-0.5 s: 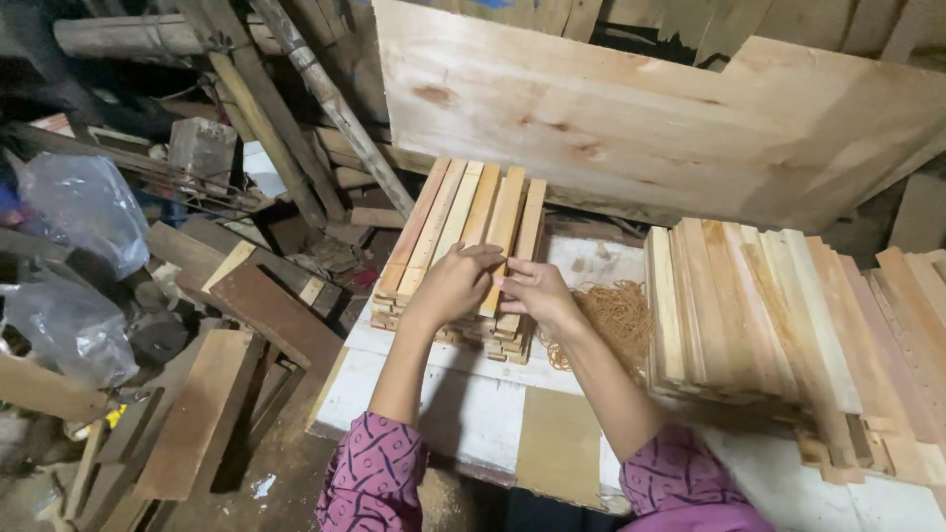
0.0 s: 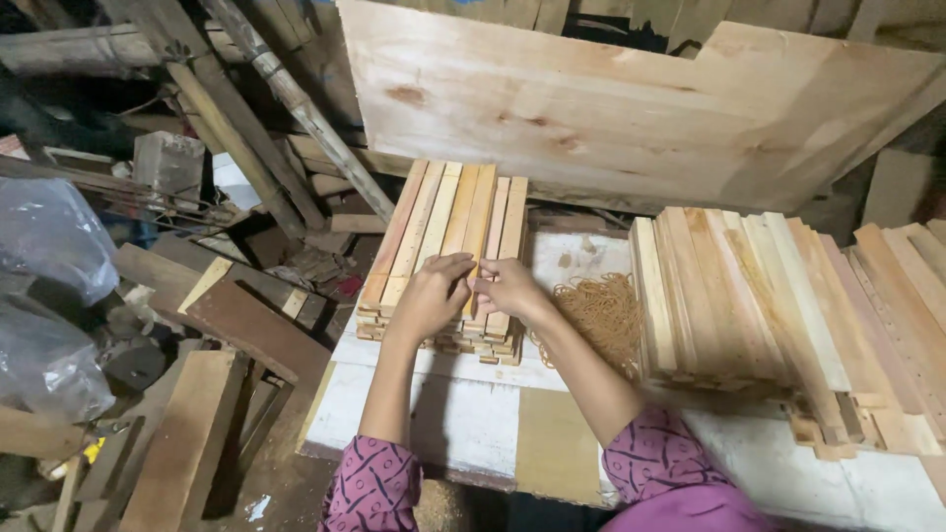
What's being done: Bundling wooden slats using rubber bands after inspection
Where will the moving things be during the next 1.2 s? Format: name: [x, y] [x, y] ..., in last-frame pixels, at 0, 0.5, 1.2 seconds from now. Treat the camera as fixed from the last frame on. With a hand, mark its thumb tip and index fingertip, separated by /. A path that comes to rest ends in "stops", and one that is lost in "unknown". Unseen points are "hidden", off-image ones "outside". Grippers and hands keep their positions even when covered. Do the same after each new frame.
left hand: [461, 282]/[476, 268] [526, 320]/[539, 305] [888, 498]/[896, 492]
right hand: [472, 280]/[484, 259] [536, 341]/[541, 306] outside

